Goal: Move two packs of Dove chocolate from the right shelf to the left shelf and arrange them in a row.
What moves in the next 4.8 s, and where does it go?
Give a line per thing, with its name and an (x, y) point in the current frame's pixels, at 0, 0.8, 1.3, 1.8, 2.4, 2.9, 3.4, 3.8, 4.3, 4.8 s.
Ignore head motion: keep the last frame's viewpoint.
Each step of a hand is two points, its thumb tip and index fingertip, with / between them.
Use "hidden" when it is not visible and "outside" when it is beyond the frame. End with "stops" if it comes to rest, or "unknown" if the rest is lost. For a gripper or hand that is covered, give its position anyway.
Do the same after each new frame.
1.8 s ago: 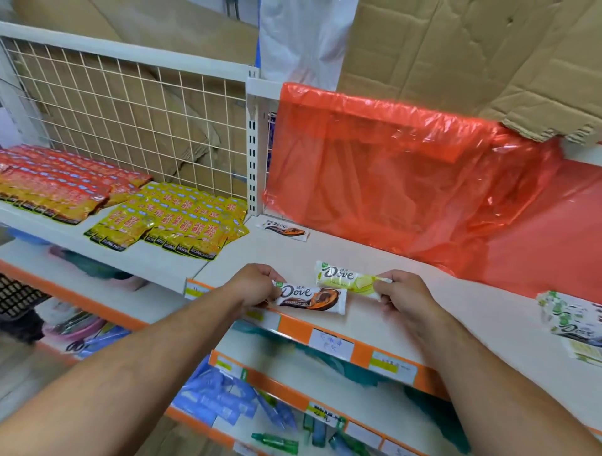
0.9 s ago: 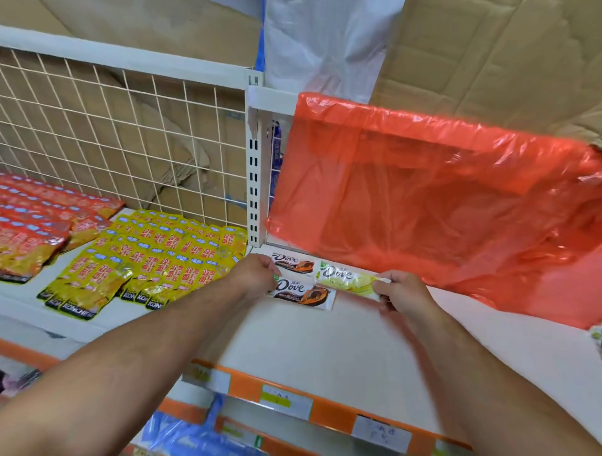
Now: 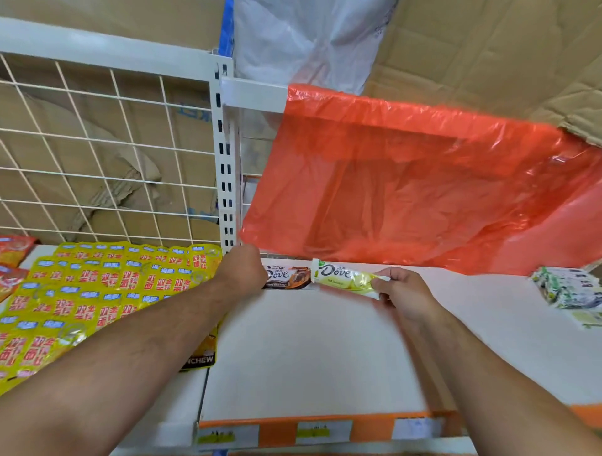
green and white Dove chocolate pack: (346, 277) (351, 278) (362, 279) (353, 276) (360, 277) stops
left hand: (253, 271)/(255, 270) (254, 273)/(254, 266) (318, 286)/(310, 262) (324, 300)/(311, 279) (349, 310)/(327, 289) (407, 334)/(389, 298) (492, 364)/(471, 322) (579, 355)/(544, 323) outside/(590, 322) (584, 331)/(574, 313)
right hand: (373, 284)/(371, 283) (376, 283)/(373, 281) (382, 280)/(381, 279) (374, 273)/(379, 273) (389, 273)/(393, 268) (440, 340)/(439, 307) (528, 379)/(527, 343) (598, 360)/(591, 331) outside outside

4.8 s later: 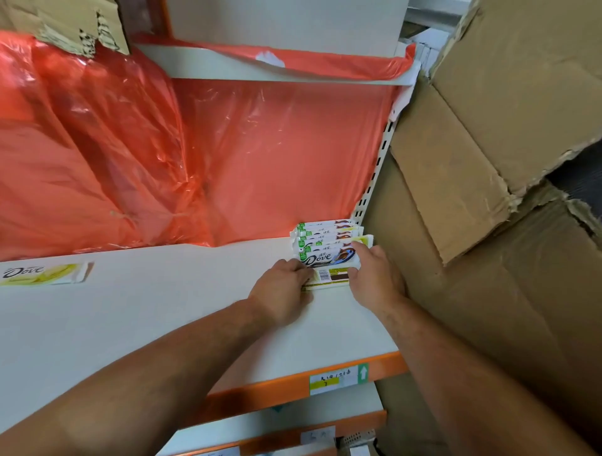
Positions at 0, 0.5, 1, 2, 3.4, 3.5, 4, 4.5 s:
green and white Dove chocolate pack: (329, 276) (323, 282) (274, 303) outside (6, 285) (8, 282) (18, 279) (20, 283)
blue and white Dove chocolate pack: (329, 257) (327, 266) (304, 271) (65, 340) (58, 297) (57, 296) (49, 296) (30, 303)
left hand: (311, 292)/(314, 272) (299, 289)/(305, 283) (243, 293)/(245, 302) outside outside outside outside outside
right hand: (350, 267)/(354, 239) (348, 267)/(340, 260) (323, 270)/(322, 272) (103, 340)/(88, 349) (91, 295)/(82, 300) (87, 294)/(80, 298) (79, 292)/(67, 296) (52, 298)/(50, 299)

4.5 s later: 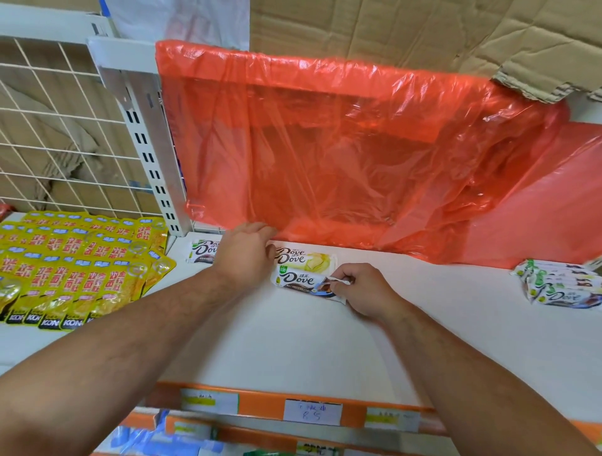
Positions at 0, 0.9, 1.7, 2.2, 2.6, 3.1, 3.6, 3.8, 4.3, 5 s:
blue and white Dove chocolate pack: (309, 282) (225, 270) (219, 260) stops
left hand: (269, 248)/(274, 234) (163, 257)/(171, 230) (153, 257)/(163, 230) (170, 259)/(175, 228) (228, 291)/(236, 258) (348, 353)/(348, 303) (507, 421)/(485, 357) (535, 410)/(510, 350) (571, 344)/(556, 305) (559, 295)/(555, 290)
right hand: (332, 283)/(329, 284) (246, 265)/(250, 264) (239, 255)/(246, 252) (240, 254)/(251, 245) (262, 304)/(282, 279) (387, 371)/(408, 333) (557, 446)/(569, 400) (577, 443)/(586, 401) outside (575, 333)/(591, 288)

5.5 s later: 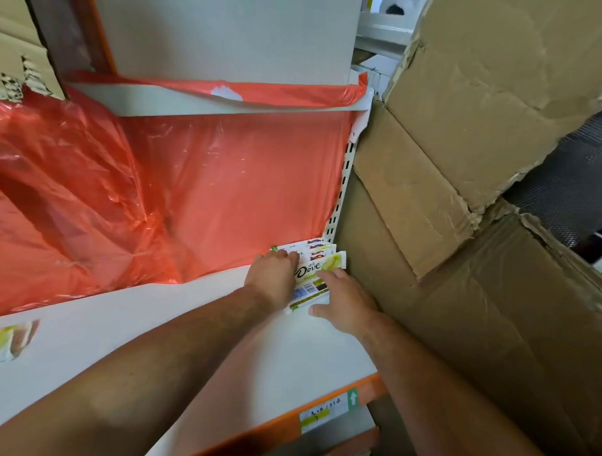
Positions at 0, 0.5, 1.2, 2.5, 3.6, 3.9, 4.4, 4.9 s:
green and white Dove chocolate pack: (318, 268) (309, 279) (232, 319) outside outside outside outside outside
blue and white Dove chocolate pack: (308, 293) (298, 312) (247, 330) outside outside outside outside outside
left hand: (289, 280)/(292, 263) (279, 295)/(289, 283) (175, 350)/(201, 334) outside outside outside outside outside
right hand: (307, 305)/(318, 267) (313, 309)/(302, 290) (267, 323)/(266, 318) outside outside outside outside outside

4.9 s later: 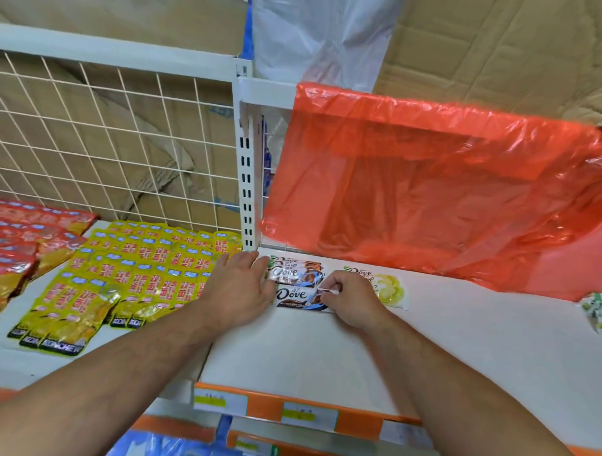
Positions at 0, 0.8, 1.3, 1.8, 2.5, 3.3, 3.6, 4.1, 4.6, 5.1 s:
blue and white Dove chocolate pack: (301, 297) (292, 281) stops
left hand: (270, 280)/(263, 263) (256, 280)/(249, 263) (279, 288)/(273, 269) (375, 340)/(375, 300) outside outside outside outside outside (595, 324)/(599, 324)
right hand: (322, 296)/(322, 291) (314, 280)/(318, 279) (320, 286)/(329, 272) (399, 359)/(417, 327) outside outside outside outside outside outside

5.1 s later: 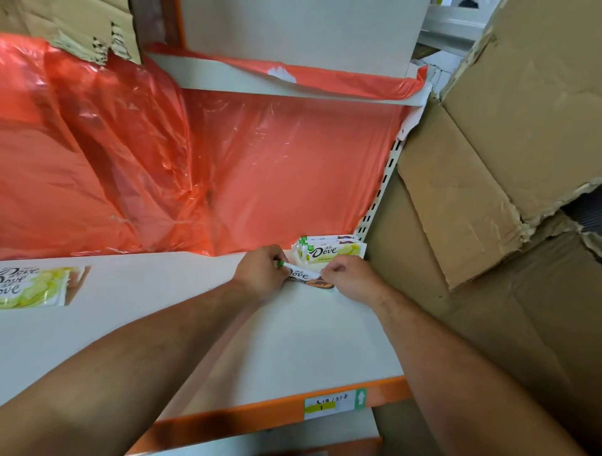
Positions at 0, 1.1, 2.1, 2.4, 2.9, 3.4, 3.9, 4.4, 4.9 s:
brown and white Dove chocolate pack: (299, 272) (178, 285) outside outside outside outside outside stops
brown and white Dove chocolate pack: (320, 282) (224, 312) outside outside outside outside outside outside outside
left hand: (283, 269)/(284, 269) (149, 296)/(146, 298) outside outside outside outside outside outside outside
right hand: (322, 272)/(324, 277) (250, 310)/(244, 303) outside outside outside outside outside outside outside

